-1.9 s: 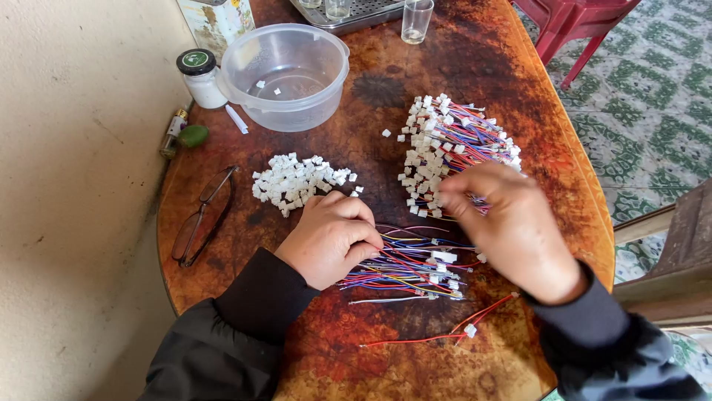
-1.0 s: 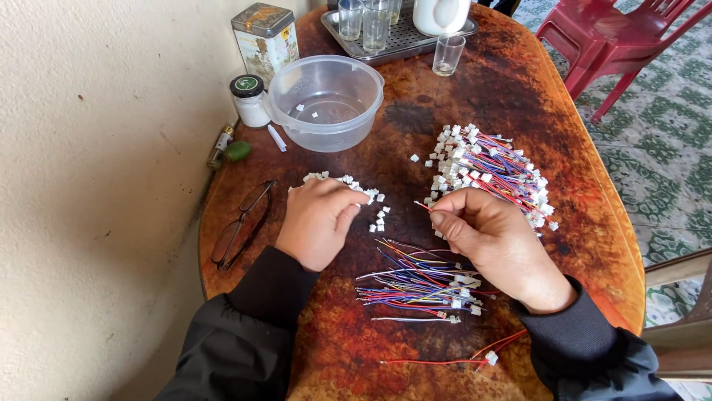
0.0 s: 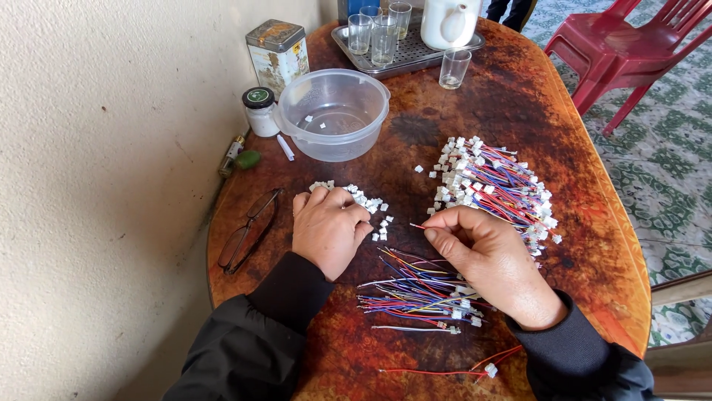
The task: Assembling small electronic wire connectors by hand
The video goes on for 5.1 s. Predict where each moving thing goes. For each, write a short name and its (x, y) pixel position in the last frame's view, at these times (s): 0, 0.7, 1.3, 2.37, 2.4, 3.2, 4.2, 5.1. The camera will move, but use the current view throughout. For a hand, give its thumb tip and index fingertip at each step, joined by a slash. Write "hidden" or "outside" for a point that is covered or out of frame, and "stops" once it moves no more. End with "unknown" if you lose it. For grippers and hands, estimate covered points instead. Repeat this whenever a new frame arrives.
thin red wire lead: (421, 227) (418, 232) (415, 238) (415, 241) (415, 241) (468, 217) (478, 251) hidden
small white connector housing: hidden (394, 222) (403, 235) (406, 242) (407, 242) (447, 206) (443, 246) hidden
left hand: (366, 226)/(364, 220) (395, 227)/(401, 214) (401, 243)/(411, 225) (405, 249)/(407, 235) (405, 249)/(406, 235) (358, 200)/(365, 192) (387, 217)/(384, 214) (394, 229)/(412, 222)
right hand: (426, 234)/(422, 228) (427, 237)/(424, 232) (425, 240)/(422, 245) (420, 244)/(418, 249) (419, 244)/(417, 249) (455, 218)/(457, 214) (449, 253)/(451, 247) (413, 333)/(426, 332)

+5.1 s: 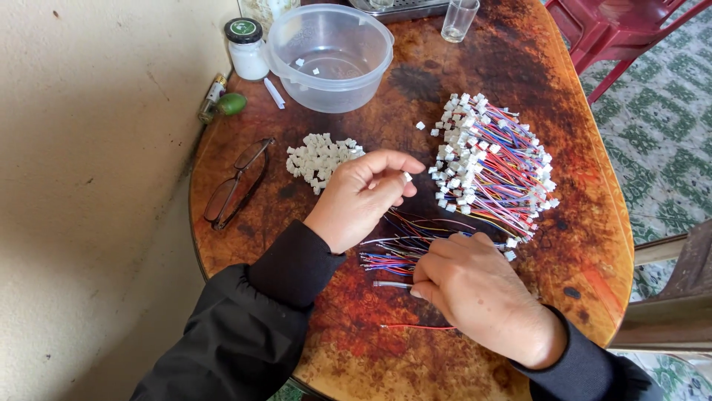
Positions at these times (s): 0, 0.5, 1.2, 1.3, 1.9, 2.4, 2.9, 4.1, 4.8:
white and black wire lead: (403, 285) (448, 224) (429, 183) (430, 181) (433, 191) (433, 195) (432, 200) (488, 136) hidden
small white connector housing: (407, 177) (415, 198) (421, 184) (411, 185) (419, 190) (421, 196) (424, 201) (474, 137) hidden
left hand: (397, 182)/(418, 174) (416, 178)/(429, 202) (419, 187)/(425, 187) (412, 185)/(427, 176) (413, 190)/(428, 185) (416, 193)/(431, 189) (420, 198)/(432, 194) (385, 184)/(377, 180) (381, 181)/(387, 183)
right hand: (410, 288)/(424, 287) (460, 235)/(473, 242) (428, 189)/(430, 202) (433, 186)/(432, 199) (437, 196)/(438, 208) (435, 198)/(439, 211) (429, 201)/(433, 211) (493, 145)/(490, 136) (433, 291)/(449, 291)

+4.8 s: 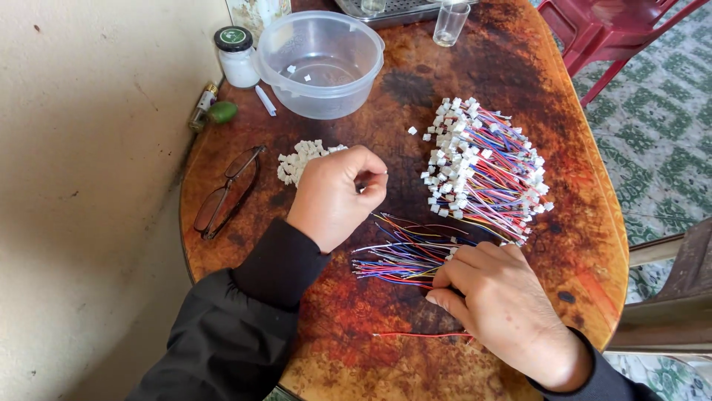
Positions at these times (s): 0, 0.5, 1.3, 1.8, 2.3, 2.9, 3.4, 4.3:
red two-wire lead: (409, 283) (417, 291) (442, 241) (435, 174) (430, 190) (419, 192) (424, 198) (436, 187)
small white connector housing: hidden hidden hidden (419, 184) (411, 189) (400, 191) (408, 198) hidden
left hand: (373, 185)/(379, 187) (378, 202)/(396, 199) (409, 219)/(414, 220) (423, 185)/(426, 173) (408, 193)/(421, 175) (397, 193)/(409, 182) (403, 203)/(411, 183) (322, 191)/(338, 201)
right hand: (428, 295)/(444, 295) (446, 295)/(451, 302) (478, 257)/(479, 261) (433, 188)/(429, 193) (436, 195)/(432, 199) (429, 196)/(424, 198) (432, 203)/(434, 208) (444, 196)/(442, 201)

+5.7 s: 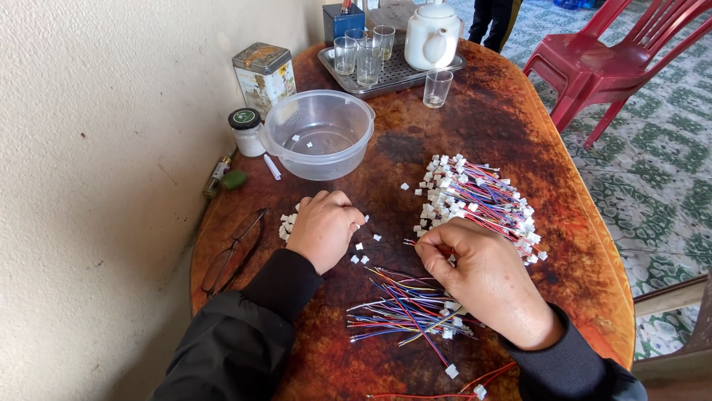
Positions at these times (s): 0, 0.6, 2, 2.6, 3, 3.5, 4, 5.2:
red two-wire lead: (414, 243) (407, 248) (411, 258) (407, 260) (405, 259) (405, 257) (481, 203) hidden
small white connector housing: hidden (391, 247) (395, 256) (395, 258) (395, 257) (400, 257) (473, 209) hidden
left hand: (350, 222)/(360, 230) (390, 249)/(398, 247) (392, 256)/(404, 251) (394, 259)/(405, 252) (394, 257)/(405, 251) (397, 257)/(407, 253) (350, 217)/(355, 208) (353, 225)/(350, 234)
right hand: (422, 249)/(423, 256) (415, 254)/(416, 262) (416, 259)/(415, 263) (416, 261)/(416, 267) (413, 264)/(417, 272) (409, 263)/(413, 269) (485, 210)/(478, 201) (440, 324)/(434, 318)

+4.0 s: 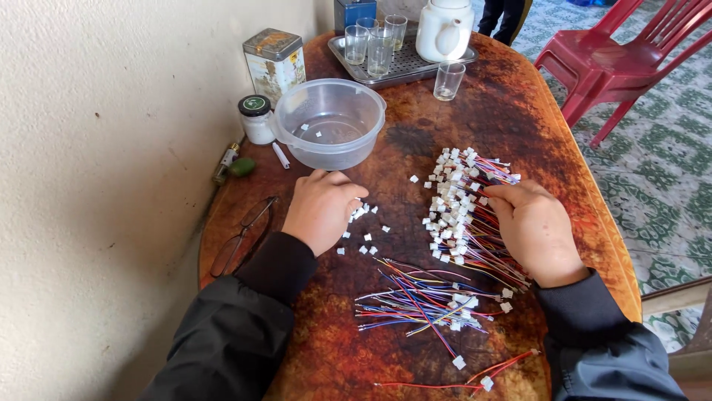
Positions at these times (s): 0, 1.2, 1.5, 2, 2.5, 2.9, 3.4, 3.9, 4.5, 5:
red and blue wire lead: (432, 324) (432, 324) (432, 324) (402, 291) (434, 257) (423, 233) (423, 234) (413, 227) stops
small white connector housing: hidden hidden hidden hidden (404, 238) hidden hidden hidden (395, 224) (399, 227)
left hand: (358, 205)/(363, 196) (361, 214)/(358, 222) (361, 214)/(358, 223) (398, 219)/(403, 206) (407, 232)/(417, 230) (398, 228)/(411, 232) (404, 237)/(420, 228) (404, 230)/(413, 225) (396, 231)/(407, 214) (399, 233)/(407, 223)
right hand: (494, 202)/(487, 193) (449, 311)/(443, 305) (418, 324)/(428, 324) (420, 301)/(435, 307) (455, 259)/(456, 275) (450, 246)/(433, 246) (441, 250)/(425, 240) (425, 239)/(419, 235) stops

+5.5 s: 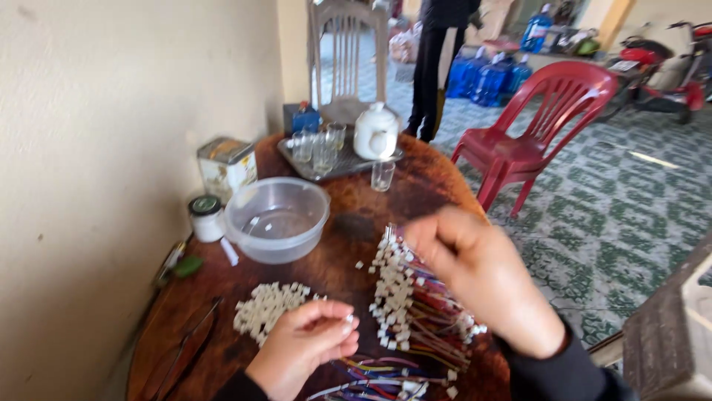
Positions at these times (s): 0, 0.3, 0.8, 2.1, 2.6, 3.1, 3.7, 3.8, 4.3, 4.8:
red and blue wire lead: (402, 234) (366, 290) (356, 315) (353, 316) (383, 290) (412, 279) hidden hidden hidden hidden
yellow and white wire lead: outside outside outside outside outside outside outside outside outside (371, 302)
small white connector housing: (349, 319) (349, 318) (344, 311) (347, 314) (372, 286) (402, 277) hidden hidden hidden hidden
left hand: (350, 329)/(350, 316) (346, 323)/(347, 306) (338, 316)/(346, 299) (343, 321)/(347, 305) (307, 293)/(312, 270) (317, 318)/(321, 319) (323, 304)/(323, 310) (327, 312)/(330, 316) (345, 324)/(357, 318) (343, 308)/(351, 298)
right hand: (410, 240)/(412, 248) (376, 292)/(376, 296) (368, 317)/(369, 327) (355, 321)/(355, 324) (384, 301)/(380, 291) (410, 286)/(414, 282) outside outside outside (376, 310)/(375, 313)

